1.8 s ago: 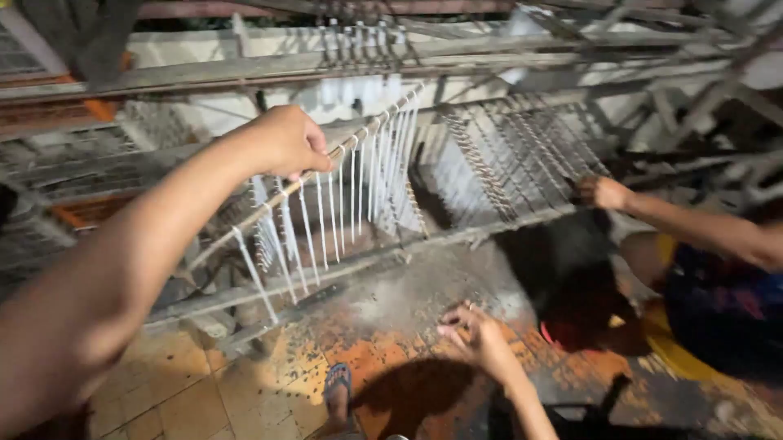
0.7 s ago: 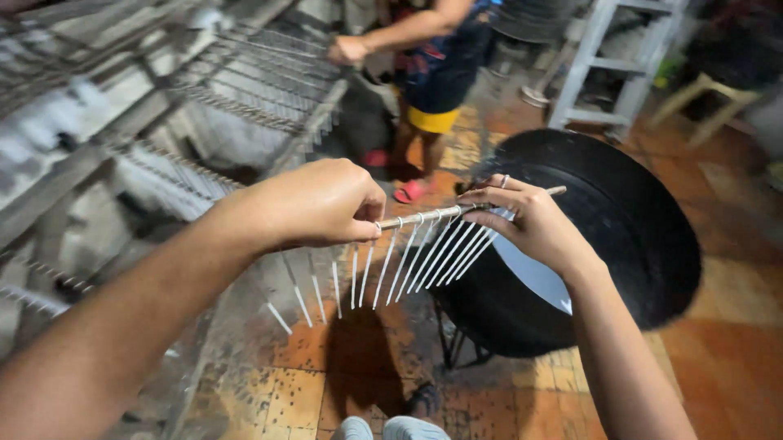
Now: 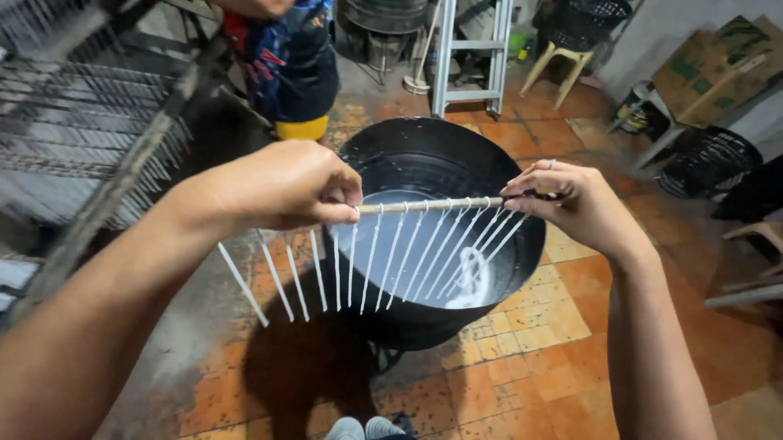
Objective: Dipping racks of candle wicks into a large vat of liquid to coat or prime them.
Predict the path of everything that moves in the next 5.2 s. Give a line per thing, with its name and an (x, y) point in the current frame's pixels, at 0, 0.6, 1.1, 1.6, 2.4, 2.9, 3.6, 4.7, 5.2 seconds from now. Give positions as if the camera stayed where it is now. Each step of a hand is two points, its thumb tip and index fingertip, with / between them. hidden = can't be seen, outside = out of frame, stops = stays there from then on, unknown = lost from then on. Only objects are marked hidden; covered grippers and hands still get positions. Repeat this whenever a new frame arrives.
light wooden stick with hanging white wicks: (367, 218) (458, 151) (422, 174) (405, 242) (404, 257) (426, 182) (450, 109) (460, 109) (461, 109)
left hand: (355, 220)/(345, 217) (457, 150)/(452, 149) (405, 174)/(402, 172) (387, 243)/(387, 246) (387, 257)/(388, 261) (413, 183)/(408, 179) (454, 140)/(451, 136) (447, 204)/(446, 214) (416, 307)/(406, 311)
right hand: (508, 208)/(504, 197) (536, 159)/(528, 146) (456, 173)/(453, 172) (428, 243)/(428, 243) (430, 257)/(431, 256) (475, 173)/(467, 172) (524, 112)/(519, 107) (536, 113)/(531, 109) (532, 113)/(531, 109)

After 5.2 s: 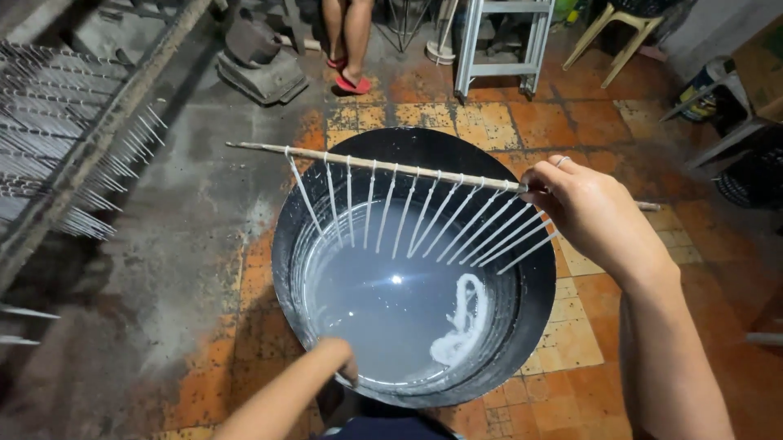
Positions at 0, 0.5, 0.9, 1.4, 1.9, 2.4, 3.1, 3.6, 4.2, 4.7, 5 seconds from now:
light wooden stick with hanging white wicks: (423, 178) (423, 176) (417, 180) (414, 192) (415, 191) (417, 204) (416, 198) (399, 259) (390, 288) (400, 247) (405, 214)
left hand: (378, 379)/(369, 377) (361, 386)/(360, 362) (410, 253)/(408, 238) (408, 225)/(414, 232) (379, 317)/(350, 326) (402, 362)/(402, 351) (383, 201)/(383, 193) (369, 262)/(368, 261) (365, 291)/(364, 292) (366, 247)/(363, 247) (368, 219)/(363, 215)
right hand: (529, 196)/(529, 190) (522, 191)/(518, 181) (514, 194)/(513, 190) (504, 203)/(508, 200) (508, 203)/(506, 197) (497, 215)/(499, 211) (467, 205)/(470, 199) (430, 262)/(426, 259) (419, 292)/(420, 288) (431, 245)/(431, 245) (453, 215)/(454, 213)

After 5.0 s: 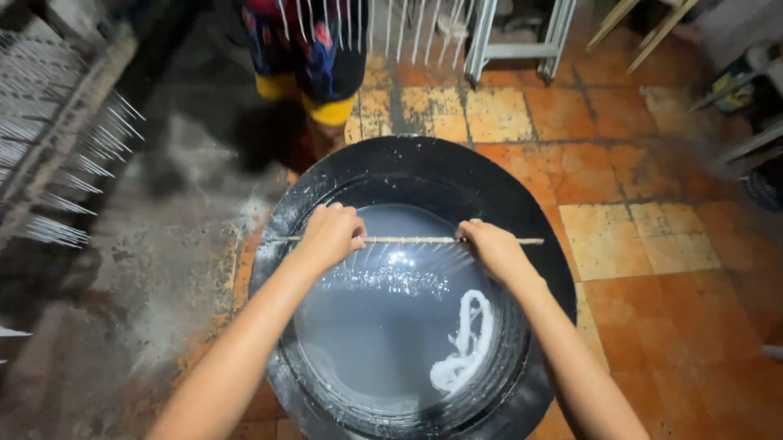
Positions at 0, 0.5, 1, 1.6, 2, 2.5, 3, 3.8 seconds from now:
light wooden stick with hanging white wicks: (406, 242) (433, 244) (445, 280) (421, 227) (399, 269) (392, 302) (404, 268) (439, 238)
left hand: (362, 245)/(356, 241) (372, 246)/(365, 230) (383, 278)/(380, 262) (378, 226)/(374, 220) (366, 271)/(363, 270) (363, 305)/(361, 304) (369, 267)/(362, 262) (368, 237)/(353, 224)
right hand: (463, 244)/(464, 242) (532, 256)/(539, 249) (571, 300)/(564, 289) (465, 232)/(469, 226) (432, 272)/(430, 269) (425, 308)/(426, 304) (450, 273)/(451, 268) (562, 252)/(554, 236)

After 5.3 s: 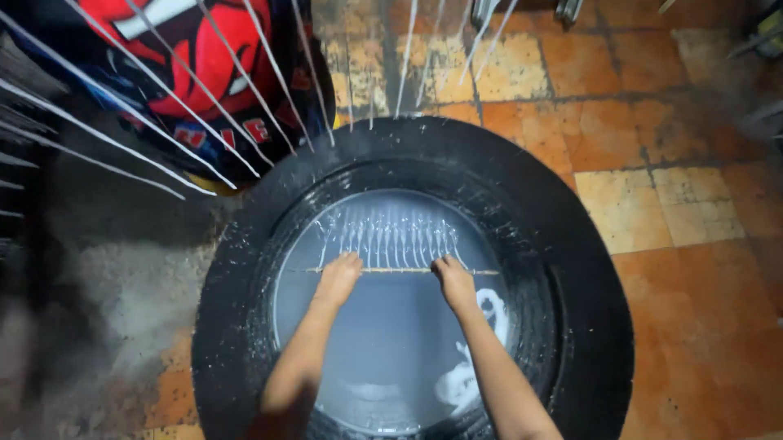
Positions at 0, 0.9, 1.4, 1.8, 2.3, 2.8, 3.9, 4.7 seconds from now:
light wooden stick with hanging white wicks: (391, 268) (392, 273) (413, 285) outside hidden outside outside outside
left hand: (359, 273)/(355, 272) (354, 273)/(351, 270) (340, 280)/(331, 264) outside unknown
right hand: (437, 269)/(434, 270) (437, 274)/(435, 277) (521, 300)/(527, 302) outside unknown

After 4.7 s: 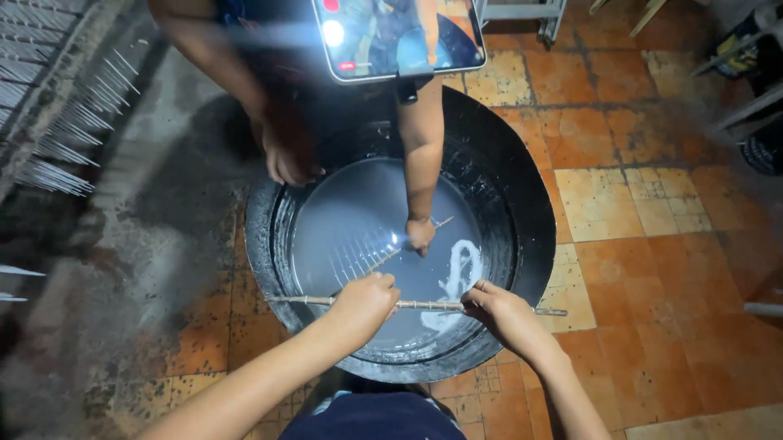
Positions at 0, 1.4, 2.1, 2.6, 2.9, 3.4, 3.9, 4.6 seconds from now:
light wooden stick with hanging white wicks: (416, 306) (389, 211) (381, 252) (393, 226) (389, 215) (391, 177) (401, 150) (214, 279)
left hand: (391, 308)/(386, 305) (373, 213)/(374, 219) (362, 256)/(364, 261) (366, 225)/(369, 228) (365, 203)/(369, 208) (377, 138)/(370, 146) (348, 110)/(347, 118) (212, 241)/(191, 238)
right hand: (466, 314)/(464, 311) (422, 218)/(424, 218) (404, 262)/(405, 261) (420, 230)/(416, 229) (444, 216)/(438, 216) (513, 173)/(511, 162) (543, 143)/(544, 128) (406, 427)/(341, 397)

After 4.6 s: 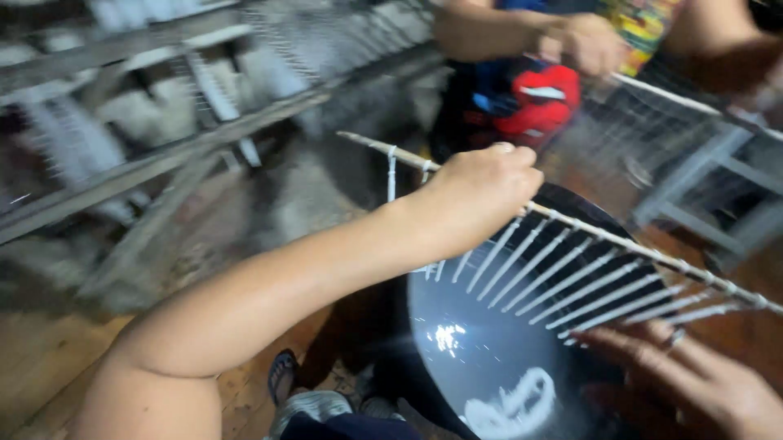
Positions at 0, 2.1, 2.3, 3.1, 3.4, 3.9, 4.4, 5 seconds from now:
light wooden stick with hanging white wicks: (544, 222) (99, 38) (133, 72) (163, 86) stops
dark wooden stick with hanging white wicks: hidden (62, 114) (62, 114) (62, 114) (62, 114) (62, 114) (62, 114) (51, 96)
left hand: (523, 207)/(520, 197) (94, 49)/(94, 53) (125, 76)/(123, 80) (173, 95)/(169, 98) (174, 89)/(171, 98) (126, 108)/(117, 109) (30, 119)/(30, 107) (13, 73)/(22, 63)

